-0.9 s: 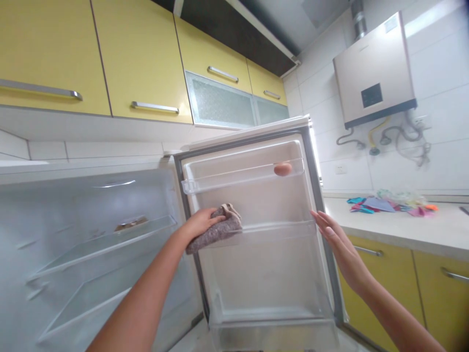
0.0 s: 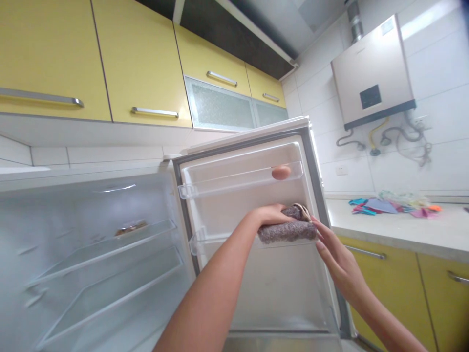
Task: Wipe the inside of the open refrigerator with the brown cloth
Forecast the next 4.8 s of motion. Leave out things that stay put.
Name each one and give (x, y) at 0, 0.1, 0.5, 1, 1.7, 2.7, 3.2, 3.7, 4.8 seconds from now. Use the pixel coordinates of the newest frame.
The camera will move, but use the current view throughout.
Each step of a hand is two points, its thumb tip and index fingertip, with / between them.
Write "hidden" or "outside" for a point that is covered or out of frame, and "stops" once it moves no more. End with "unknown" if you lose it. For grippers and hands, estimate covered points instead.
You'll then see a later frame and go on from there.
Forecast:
brown patterned cloth: (289, 226) (277, 229) (225, 224) (227, 212) (288, 209) (218, 216) (230, 241) (312, 230) (313, 235)
left hand: (297, 224)/(292, 221) (274, 228)/(278, 222) (219, 224)/(231, 209) (222, 208)/(230, 205) (293, 213)/(295, 214) (205, 221)/(212, 207) (232, 251)/(236, 228) (308, 248)/(299, 223) (201, 247)/(204, 244)
right hand: (318, 244)/(314, 223) (317, 244)/(312, 224) (315, 242)/(312, 221) (315, 241)/(312, 221) (315, 244)/(311, 224) (315, 241)/(311, 221) (317, 241)/(312, 221) (333, 236)/(324, 215) (306, 251)/(325, 234)

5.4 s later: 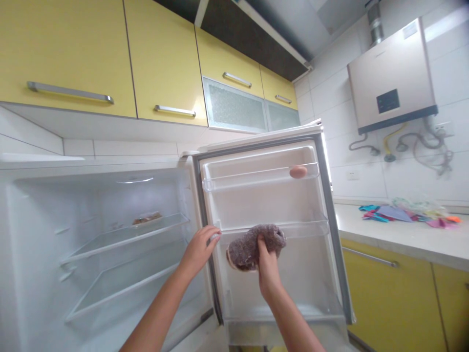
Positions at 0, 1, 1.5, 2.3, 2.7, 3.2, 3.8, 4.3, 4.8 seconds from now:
brown patterned cloth: (254, 247) (313, 242) (241, 243) (264, 236) (313, 237) (317, 228) (229, 242) (301, 242) (326, 171)
left hand: (219, 236)/(223, 234) (220, 235)/(224, 234) (217, 235)/(222, 229) (218, 242)/(222, 231) (216, 244)/(222, 231) (218, 243)/(223, 230) (214, 229)/(223, 227) (220, 241)/(222, 231) (207, 198)/(203, 180)
right hand: (262, 237)/(262, 233) (313, 233)/(325, 232) (252, 234)/(249, 231) (273, 227)/(279, 231) (301, 231)/(328, 228) (314, 221)/(332, 220) (236, 235)/(224, 230) (308, 234)/(307, 231) (308, 176)/(329, 162)

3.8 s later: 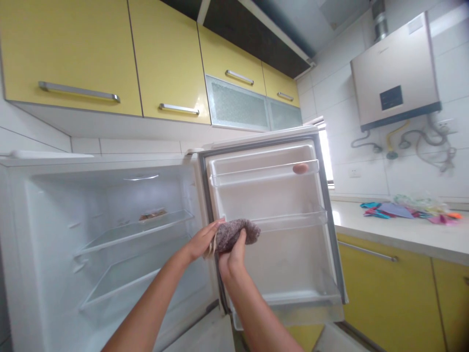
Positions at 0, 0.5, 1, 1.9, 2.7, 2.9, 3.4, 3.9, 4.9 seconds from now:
brown patterned cloth: (234, 236) (303, 236) (329, 167) (225, 176) (309, 173) (308, 179) (226, 188) (227, 184) (230, 176)
left hand: (220, 222)/(228, 221) (225, 234)/(227, 225) (212, 194)/(208, 176) (213, 191)/(206, 169) (213, 194)/(216, 175) (213, 195)/(216, 175) (206, 178)/(216, 174) (215, 183)/(216, 175) (206, 180)/(212, 173)
right hand: (241, 229)/(229, 224) (310, 227)/(309, 226) (311, 171)/(331, 158) (217, 194)/(205, 177) (301, 178)/(315, 158) (298, 174)/(322, 167) (235, 180)/(238, 182) unknown

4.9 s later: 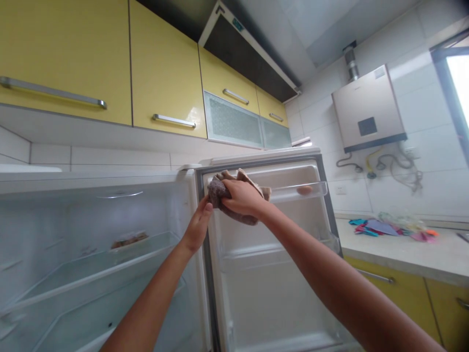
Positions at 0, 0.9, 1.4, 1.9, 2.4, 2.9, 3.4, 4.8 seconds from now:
brown patterned cloth: (236, 197) (274, 189) (292, 185) (268, 186) (244, 187) (251, 185) (287, 179) (274, 191)
left hand: (211, 203)/(214, 193) (218, 209)/(216, 195) (217, 209)/(215, 195) (219, 209)/(216, 195) (221, 211)/(218, 195) (220, 215)/(217, 195) (220, 216)/(218, 194) (216, 217)/(215, 194)

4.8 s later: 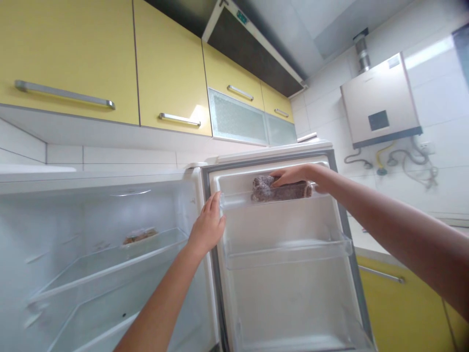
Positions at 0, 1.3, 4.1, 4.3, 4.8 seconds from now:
brown patterned cloth: (280, 189) (260, 208) outside outside outside
left hand: (222, 215)/(221, 192) (213, 207)/(218, 195) outside outside outside/(180, 347)
right hand: (272, 188)/(267, 187) (267, 202)/(271, 201) outside/(180, 346) outside outside

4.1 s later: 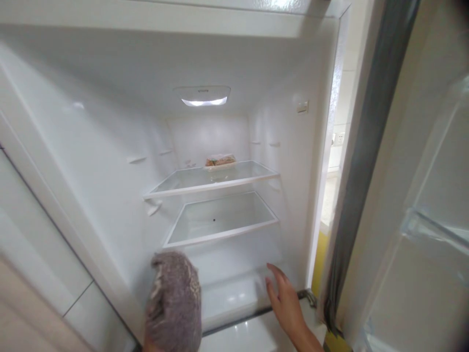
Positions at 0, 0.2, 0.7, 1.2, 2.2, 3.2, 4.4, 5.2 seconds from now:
brown patterned cloth: (175, 300) (219, 292) (246, 279) (259, 272) (215, 285) (251, 273) (245, 273) (250, 224)
left hand: (204, 294)/(198, 268) (232, 298)/(233, 273) (265, 280)/(261, 264) (274, 272)/(267, 258) (231, 286)/(229, 270) (263, 269)/(253, 257) (268, 286)/(258, 263) (266, 231)/(260, 219)
right hand: (268, 282)/(264, 267) (283, 294)/(275, 279) (286, 297)/(282, 281) (282, 294)/(281, 272) (277, 296)/(278, 275) (280, 294)/(282, 272) (278, 296)/(275, 277) (280, 296)/(275, 280)

